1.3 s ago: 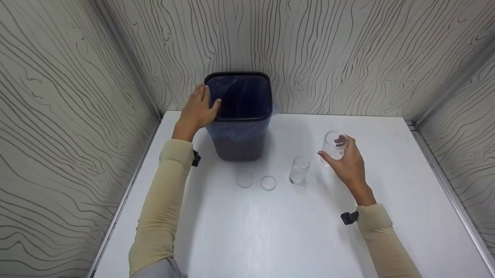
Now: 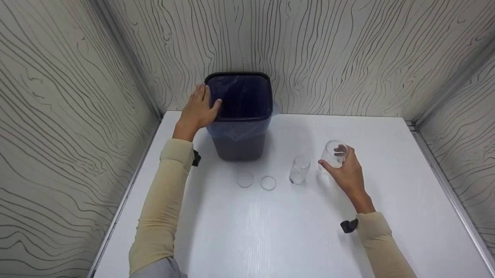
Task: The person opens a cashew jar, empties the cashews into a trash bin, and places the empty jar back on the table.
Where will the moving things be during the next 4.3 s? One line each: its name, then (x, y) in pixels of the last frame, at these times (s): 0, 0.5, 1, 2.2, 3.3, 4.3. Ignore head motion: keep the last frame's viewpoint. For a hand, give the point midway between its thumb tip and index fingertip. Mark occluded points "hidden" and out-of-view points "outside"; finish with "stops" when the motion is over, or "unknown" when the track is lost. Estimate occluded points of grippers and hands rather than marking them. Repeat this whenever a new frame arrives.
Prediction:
large clear plastic jar: (332, 157) (331, 161) (330, 164) (329, 169) stops
right hand: (335, 160) (334, 165) (334, 167) (334, 174) stops

